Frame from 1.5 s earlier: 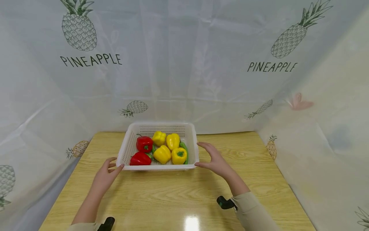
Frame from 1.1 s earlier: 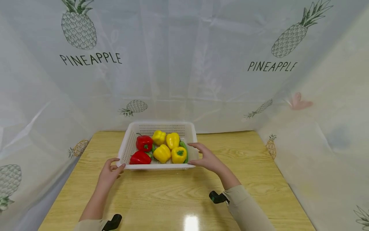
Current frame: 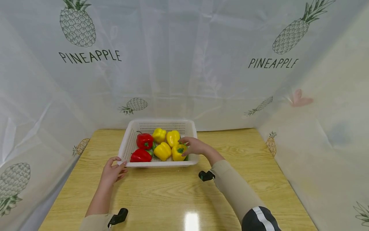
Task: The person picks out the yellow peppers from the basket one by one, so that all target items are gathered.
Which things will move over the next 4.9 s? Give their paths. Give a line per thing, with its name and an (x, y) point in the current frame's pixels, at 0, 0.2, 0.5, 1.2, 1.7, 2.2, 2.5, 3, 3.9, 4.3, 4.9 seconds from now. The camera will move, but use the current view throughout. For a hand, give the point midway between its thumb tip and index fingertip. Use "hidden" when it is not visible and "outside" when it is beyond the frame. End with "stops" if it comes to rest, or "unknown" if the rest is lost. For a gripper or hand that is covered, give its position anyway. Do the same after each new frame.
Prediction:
yellow bell pepper: (179, 152) (179, 152) (179, 152) (179, 153) (177, 153) (177, 153) (177, 153) (179, 150) (186, 144) (190, 144) (200, 143)
right hand: (180, 150) (178, 151) (178, 152) (179, 154) (179, 155) (178, 155) (178, 155) (181, 151) (189, 142) (194, 138) (203, 137)

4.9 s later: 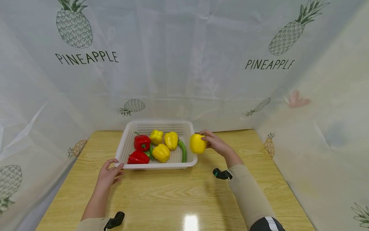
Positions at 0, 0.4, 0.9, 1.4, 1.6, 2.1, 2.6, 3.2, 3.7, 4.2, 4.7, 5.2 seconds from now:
yellow bell pepper: (198, 144) (203, 142) (207, 143) (205, 143) (204, 143) stops
right hand: (201, 138) (206, 136) (207, 142) (205, 141) (204, 142) (204, 142) (204, 142) (203, 142) (203, 142) (204, 137) (197, 131) (186, 129)

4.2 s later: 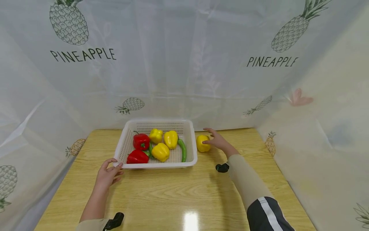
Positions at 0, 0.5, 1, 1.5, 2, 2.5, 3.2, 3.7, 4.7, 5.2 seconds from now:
right hand: (204, 136) (197, 130) (186, 128) (178, 132) (175, 134) (172, 135) (170, 137) (170, 138) (168, 138) (169, 132)

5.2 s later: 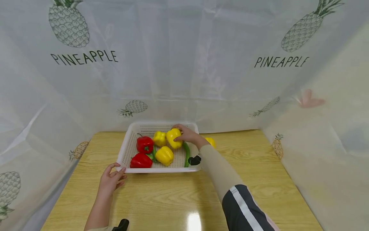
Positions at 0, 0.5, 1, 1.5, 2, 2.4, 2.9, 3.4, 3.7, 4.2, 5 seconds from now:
yellow bell pepper: (175, 138) (181, 137) (189, 138) (201, 136) (212, 137) (221, 139) (225, 142) (226, 144) stops
right hand: (173, 135) (179, 133) (187, 134) (200, 136) (213, 137) (222, 138) (226, 141) (227, 144) stops

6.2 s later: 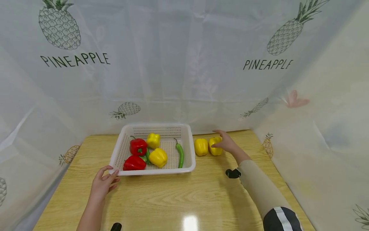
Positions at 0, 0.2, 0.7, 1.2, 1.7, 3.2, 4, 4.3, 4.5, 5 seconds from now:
right hand: (214, 139) (211, 138) (197, 140) (185, 142) (174, 148) (159, 155) (156, 158) stops

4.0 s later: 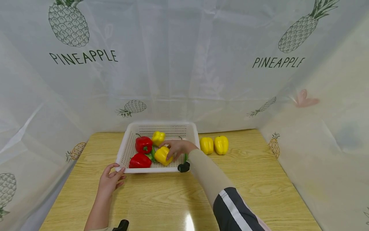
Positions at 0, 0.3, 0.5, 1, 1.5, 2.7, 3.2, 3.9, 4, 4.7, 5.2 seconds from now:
yellow bell pepper: (164, 156) (164, 156) (163, 157) (164, 158) (166, 160) (174, 158) (178, 152) (190, 149) (192, 149) (205, 151) (215, 151)
right hand: (162, 156) (162, 156) (163, 156) (164, 156) (166, 160) (175, 157) (180, 151) (190, 148) (191, 147) (204, 147) (215, 146)

